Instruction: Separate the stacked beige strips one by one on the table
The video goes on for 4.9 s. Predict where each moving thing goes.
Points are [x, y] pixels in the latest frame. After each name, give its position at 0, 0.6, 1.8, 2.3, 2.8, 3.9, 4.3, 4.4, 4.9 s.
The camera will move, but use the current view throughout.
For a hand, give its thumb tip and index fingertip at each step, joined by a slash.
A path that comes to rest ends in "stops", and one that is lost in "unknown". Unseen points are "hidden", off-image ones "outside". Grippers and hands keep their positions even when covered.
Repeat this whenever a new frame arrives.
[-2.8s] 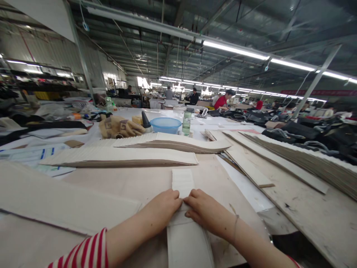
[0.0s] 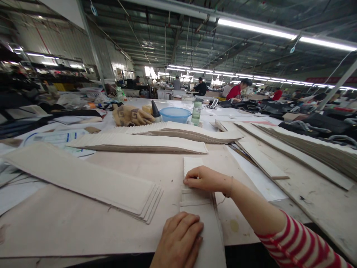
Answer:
bunch of beige strips: [205, 240] [206, 242] [118, 178] [92, 176] [69, 174] [90, 175] stops
bunch of beige strips: hidden hidden [199, 226] [199, 226] [199, 226] [206, 234] [205, 237] stops
left hand: [200, 238]/[204, 227] [196, 241]/[199, 231] [106, 127]/[109, 118] unknown
right hand: [185, 181]/[188, 188] [202, 218]/[190, 207] [192, 221]/[182, 214] [189, 219]/[182, 214] [188, 217]/[182, 214] [212, 211]/[213, 194] [210, 222]/[202, 210] stops

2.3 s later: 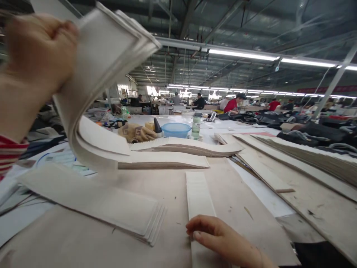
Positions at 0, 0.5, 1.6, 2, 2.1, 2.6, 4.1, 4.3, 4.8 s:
bunch of beige strips: [102, 195] [80, 193] [96, 194] stops
bunch of beige strips: [204, 244] [204, 244] [212, 254] [212, 258] [212, 258] [212, 258] [213, 257] [214, 257] [214, 259]
right hand: [194, 237]/[187, 232] [194, 236]/[187, 233] [218, 230]/[217, 211] [217, 242]/[208, 228] [215, 242]/[207, 230] stops

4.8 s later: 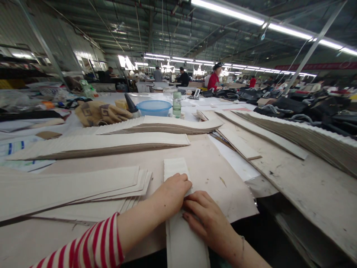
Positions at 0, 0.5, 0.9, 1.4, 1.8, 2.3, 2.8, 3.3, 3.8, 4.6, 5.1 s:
bunch of beige strips: [184, 234] [185, 235] [185, 236] [185, 234] [184, 233] [184, 226] [183, 228] [184, 232] stops
left hand: [183, 193]/[190, 194] [186, 196]/[191, 196] [171, 197]/[178, 190] [170, 197]/[173, 189] [171, 198]/[174, 193] [168, 199]/[175, 198] [155, 218]/[170, 201] [171, 187]/[178, 186] [174, 184]/[176, 182] [173, 182]/[178, 181] [178, 185]/[187, 181]
right hand: [187, 215]/[180, 208] [192, 206]/[186, 207] [190, 198]/[184, 191] [183, 198]/[175, 189] [181, 196]/[175, 193] [181, 199]/[177, 198] [177, 205]/[171, 193] [178, 204]/[171, 191] [180, 209]/[173, 194] stops

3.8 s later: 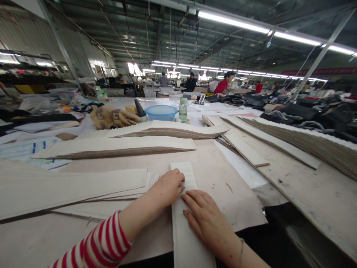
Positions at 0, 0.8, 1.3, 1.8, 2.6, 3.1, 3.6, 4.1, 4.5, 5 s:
left hand: [181, 187]/[183, 186] [180, 185]/[185, 185] [185, 188]/[193, 185] [187, 189]/[196, 189] [184, 192]/[193, 192] [172, 194]/[177, 188] [173, 194]/[177, 189] [174, 194]/[178, 194] [158, 209]/[176, 195] [170, 182]/[176, 180]
right hand: [187, 213]/[181, 198] [188, 212]/[182, 197] [187, 212]/[182, 196] [187, 212]/[185, 199] [193, 197]/[188, 196] [190, 196]/[183, 186] [191, 196]/[178, 189] [190, 195]/[181, 194] [187, 199]/[182, 197] [184, 199]/[181, 196]

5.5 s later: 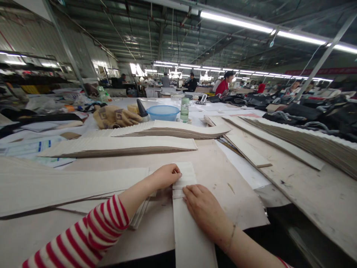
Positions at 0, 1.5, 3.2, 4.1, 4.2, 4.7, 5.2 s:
left hand: [179, 175]/[179, 175] [190, 183]/[194, 188] [174, 186]/[181, 187] [162, 202]/[177, 196] [164, 200]/[177, 195] [176, 177]/[183, 172] [185, 176]/[186, 174]
right hand: [186, 199]/[183, 196] [188, 198]/[187, 200] [185, 190]/[181, 187] [190, 192]/[184, 190] [190, 192]/[184, 190] [182, 192]/[183, 192] [182, 198]/[181, 188]

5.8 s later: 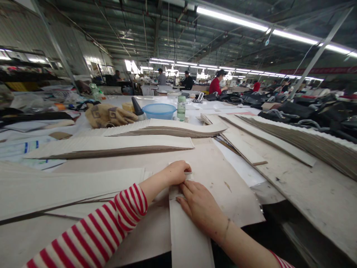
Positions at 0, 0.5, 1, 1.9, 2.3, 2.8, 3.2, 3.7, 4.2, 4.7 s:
left hand: [182, 176]/[190, 174] [186, 177]/[188, 180] [182, 180]/[190, 179] [172, 179]/[178, 177] [174, 178]/[180, 178] unknown
right hand: [179, 198]/[178, 188] [181, 197]/[180, 190] [187, 185]/[185, 184] [179, 189]/[175, 173] [178, 189]/[175, 176] [178, 189]/[178, 183] [178, 188]/[180, 185] [178, 177]/[180, 177] [188, 192]/[179, 186] [191, 196]/[181, 185]

